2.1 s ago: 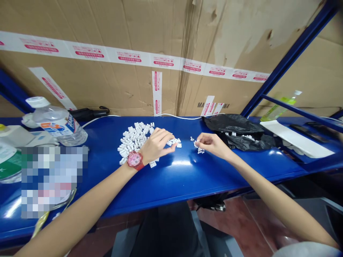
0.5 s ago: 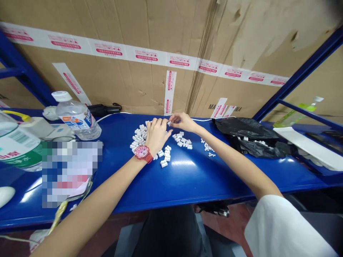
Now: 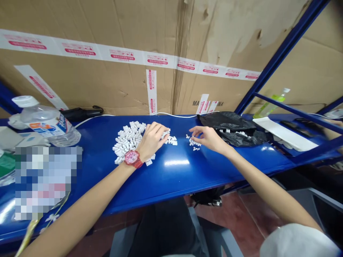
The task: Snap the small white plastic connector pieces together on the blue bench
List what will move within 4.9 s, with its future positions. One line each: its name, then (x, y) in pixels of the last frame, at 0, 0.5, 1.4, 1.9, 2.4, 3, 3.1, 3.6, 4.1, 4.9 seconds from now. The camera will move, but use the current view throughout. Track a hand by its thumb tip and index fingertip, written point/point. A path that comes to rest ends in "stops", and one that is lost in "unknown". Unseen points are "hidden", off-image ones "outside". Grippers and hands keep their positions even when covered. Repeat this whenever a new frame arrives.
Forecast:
small white plastic connector: (168, 131) (176, 135) hidden hidden hidden hidden hidden hidden hidden hidden
small white plastic connector: hidden hidden hidden hidden hidden (162, 128) (162, 128) (162, 129) (162, 127) (173, 137)
left hand: (168, 134)/(169, 132) (176, 138)/(176, 136) (169, 135)/(168, 133) (140, 117)/(141, 121) (141, 119)/(143, 122) (162, 129)/(164, 125) (162, 130)/(164, 125) (163, 132)/(164, 128) (163, 130)/(163, 126) (173, 141)/(174, 138)
right hand: (189, 137)/(187, 132) (177, 135)/(178, 137) (182, 133)/(184, 133) (150, 127)/(143, 126) (148, 129)/(147, 128) (160, 125)/(165, 128) (160, 124)/(165, 126) (161, 129)/(164, 130) (166, 126)/(170, 129) (173, 136)/(174, 140)

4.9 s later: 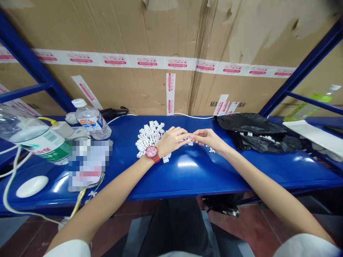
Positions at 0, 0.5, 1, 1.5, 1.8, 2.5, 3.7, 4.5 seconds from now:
left hand: (190, 141)/(191, 137) (176, 130)/(181, 120) (157, 123)/(163, 119) (182, 131)/(182, 128) (186, 133)/(189, 129) (170, 125)/(175, 114) (187, 133)/(187, 132) (160, 116)/(163, 113)
right hand: (190, 136)/(191, 140) (187, 126)/(186, 125) (170, 129)/(168, 128) (184, 129)/(187, 133) (196, 136)/(197, 134) (188, 128)/(189, 127) (184, 130)/(186, 132) (178, 134)/(175, 131)

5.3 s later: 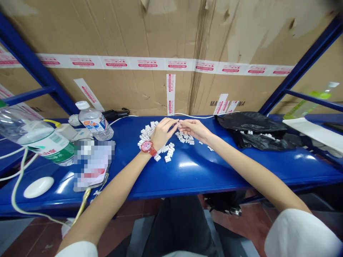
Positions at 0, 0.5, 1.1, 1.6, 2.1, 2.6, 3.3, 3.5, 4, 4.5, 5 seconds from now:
small white plastic connector: hidden hidden hidden hidden hidden (171, 119) (184, 127) (180, 124) (184, 129) hidden hidden
left hand: (178, 125)/(180, 122) (181, 129)/(183, 128) (179, 127)/(180, 125) (177, 129)/(179, 128) (151, 121)/(157, 117) (170, 124)/(171, 118) (182, 128)/(183, 128) (179, 127)/(181, 126) (184, 131)/(183, 131) (166, 119)/(172, 114) (185, 130)/(183, 125)
right hand: (178, 123)/(178, 125) (180, 125)/(183, 128) (198, 127)/(199, 128) (192, 129)/(191, 129) (165, 131)/(159, 132) (171, 121)/(169, 120) (191, 127)/(192, 128) (202, 132)/(202, 133) (188, 130)/(189, 133) (179, 143)/(174, 142) (182, 123)/(182, 124)

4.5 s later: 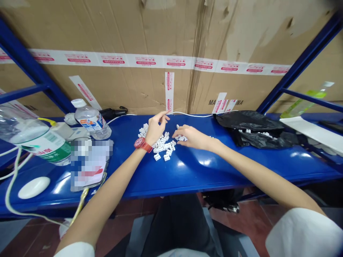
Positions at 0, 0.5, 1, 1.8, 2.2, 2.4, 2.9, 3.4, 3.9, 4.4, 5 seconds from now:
small white plastic connector: hidden hidden hidden (176, 149) (179, 150) (183, 135) (189, 129) (180, 127) hidden hidden hidden
small white plastic connector: hidden hidden hidden hidden hidden hidden hidden hidden hidden (186, 131) (177, 126)
left hand: (165, 117)/(171, 112) (184, 128)/(182, 123) (183, 128)/(182, 126) (173, 123)/(179, 118) (176, 125)/(181, 121) (181, 125)/(182, 123) (189, 131)/(187, 132) (178, 129)/(181, 125) (171, 121)/(177, 117) (189, 133)/(187, 131) (177, 129)/(179, 121)
right hand: (178, 142)/(173, 140) (181, 121)/(181, 123) (199, 126)/(200, 127) (177, 153)/(175, 150) (178, 154)/(177, 151) (180, 137)/(183, 137) (189, 128)/(190, 130) (207, 138)/(208, 135) (172, 153)/(171, 152) (188, 129)/(186, 129) (208, 141)/(207, 140)

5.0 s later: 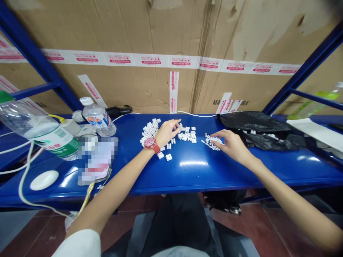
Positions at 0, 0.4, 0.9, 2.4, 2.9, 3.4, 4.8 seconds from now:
small white plastic connector: hidden (172, 141) (186, 128) hidden hidden hidden hidden
left hand: (180, 128)/(182, 121) (172, 119)/(177, 113) (190, 131)/(189, 126) (174, 133)/(175, 131) (172, 130)/(172, 123) (175, 123)/(179, 120) (179, 130)/(181, 124)
right hand: (212, 141)/(211, 140) (172, 143)/(171, 143) (188, 127)/(188, 127) (209, 145)/(212, 134) (174, 134)/(173, 130) (176, 123)/(179, 123) (202, 140)/(201, 138)

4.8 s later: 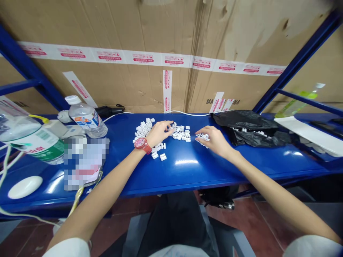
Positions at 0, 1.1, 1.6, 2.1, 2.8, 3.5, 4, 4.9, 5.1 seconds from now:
small white plastic connector: hidden (183, 128) (185, 130) (187, 129) (187, 133) (175, 125) hidden hidden hidden
small white plastic connector: (163, 156) (163, 156) (163, 156) (163, 156) (163, 156) (163, 156) (181, 125) (177, 124) (174, 127)
left hand: (173, 129)/(175, 123) (185, 132)/(183, 131) (186, 134)/(185, 133) (189, 132)/(188, 129) (189, 136)/(188, 135) (174, 127)/(177, 123) (181, 130)/(182, 124) (180, 127)/(179, 127) (175, 128)/(175, 127)
right hand: (196, 139)/(195, 137) (189, 129)/(189, 129) (187, 130)/(186, 131) (188, 129)/(189, 130) (187, 133)/(188, 135) (170, 161)/(167, 153) (181, 123)/(182, 129) (189, 121)/(189, 122) (201, 132)/(203, 132)

